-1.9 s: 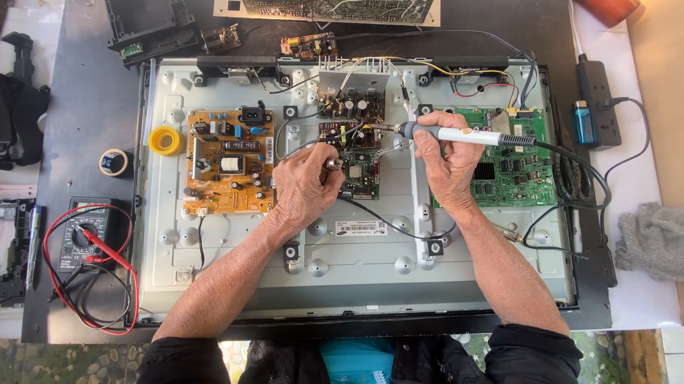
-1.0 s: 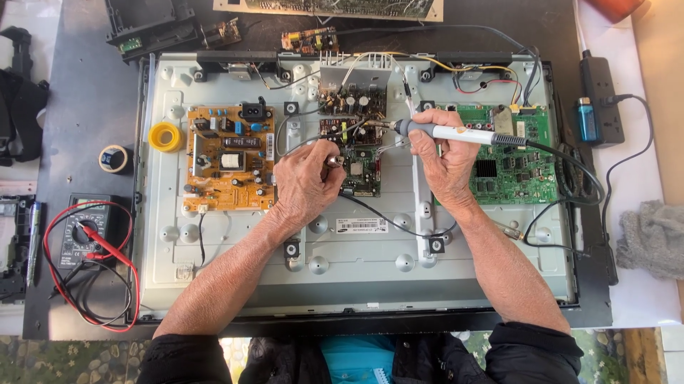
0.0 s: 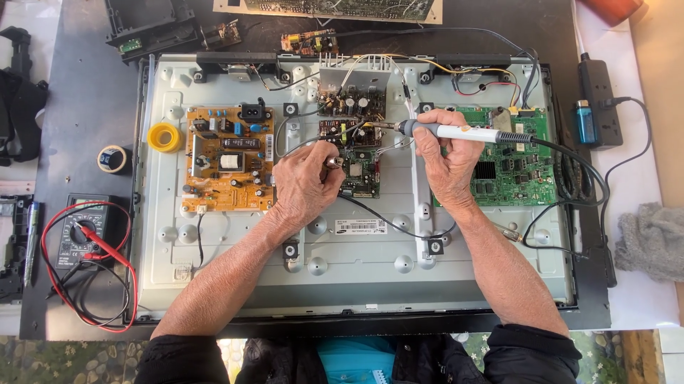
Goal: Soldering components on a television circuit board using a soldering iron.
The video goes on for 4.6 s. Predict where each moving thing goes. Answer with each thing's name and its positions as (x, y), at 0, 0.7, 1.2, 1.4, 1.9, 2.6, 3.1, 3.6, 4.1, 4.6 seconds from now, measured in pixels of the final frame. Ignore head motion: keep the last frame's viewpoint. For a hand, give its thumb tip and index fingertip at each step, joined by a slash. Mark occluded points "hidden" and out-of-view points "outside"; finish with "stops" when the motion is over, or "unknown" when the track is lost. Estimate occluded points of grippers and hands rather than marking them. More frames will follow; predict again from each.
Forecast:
white and grey soldering iron: (451, 131) (456, 129) (479, 126) (470, 131) (470, 134) (450, 145) (467, 136) stops
right hand: (418, 124)/(420, 118) (424, 122)/(427, 118) (453, 120)/(443, 124) (439, 124)/(435, 132) (438, 128)/(435, 137) (418, 137)/(419, 147) (435, 127)/(435, 138) (423, 129)/(430, 136) (419, 128)/(426, 129) (419, 128)/(421, 128)

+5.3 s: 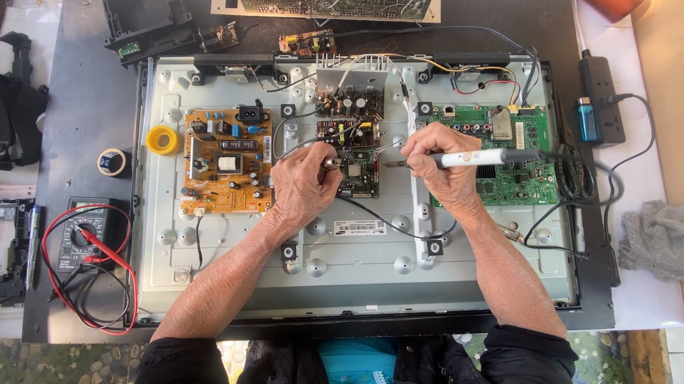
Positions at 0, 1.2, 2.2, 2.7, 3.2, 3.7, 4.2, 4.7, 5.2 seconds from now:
white and grey soldering iron: (460, 159) (464, 126) (464, 130) (464, 128) (454, 143) (450, 150) (445, 160) stops
right hand: (402, 153)/(416, 163) (404, 142)/(411, 125) (411, 136)/(420, 131) (408, 135)/(418, 133) (399, 145)/(409, 141) (397, 149)/(406, 147) (393, 152)/(402, 148) (390, 157)/(401, 152) (394, 152)/(407, 149)

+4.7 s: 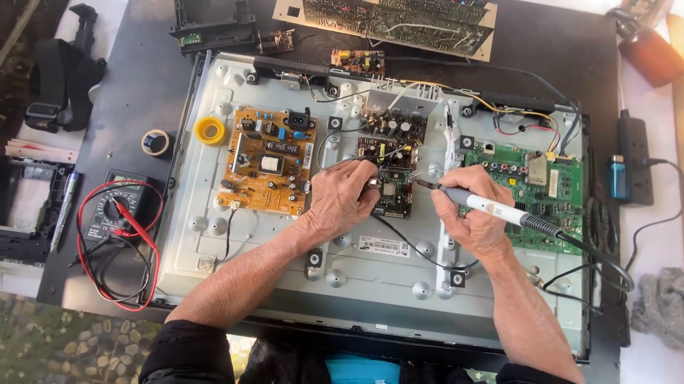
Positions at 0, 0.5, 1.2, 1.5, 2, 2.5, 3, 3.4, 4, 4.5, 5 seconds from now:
left hand: (368, 184)/(367, 184) (369, 181)/(370, 178) (367, 181)/(367, 180) (367, 181)/(365, 183) (367, 184)/(362, 183) (366, 180)/(367, 180) (368, 180)/(369, 177) (425, 86)/outside (367, 194)/(375, 197) (369, 203)/(370, 192) (367, 209)/(369, 194)

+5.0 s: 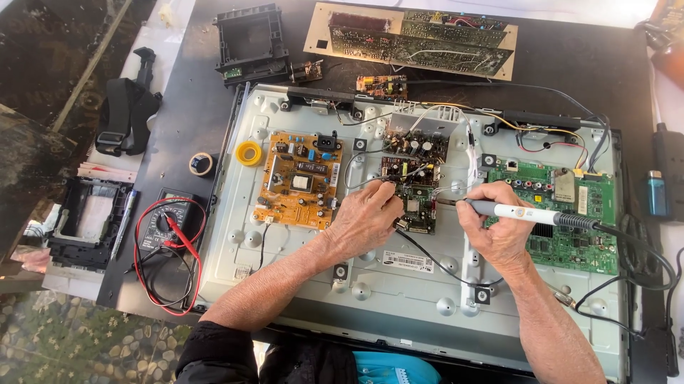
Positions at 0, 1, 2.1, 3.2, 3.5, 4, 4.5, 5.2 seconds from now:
left hand: (390, 224)/(392, 210) (394, 212)/(394, 204) (394, 210)/(396, 198) (396, 203)/(396, 195) (397, 204)/(395, 197) stops

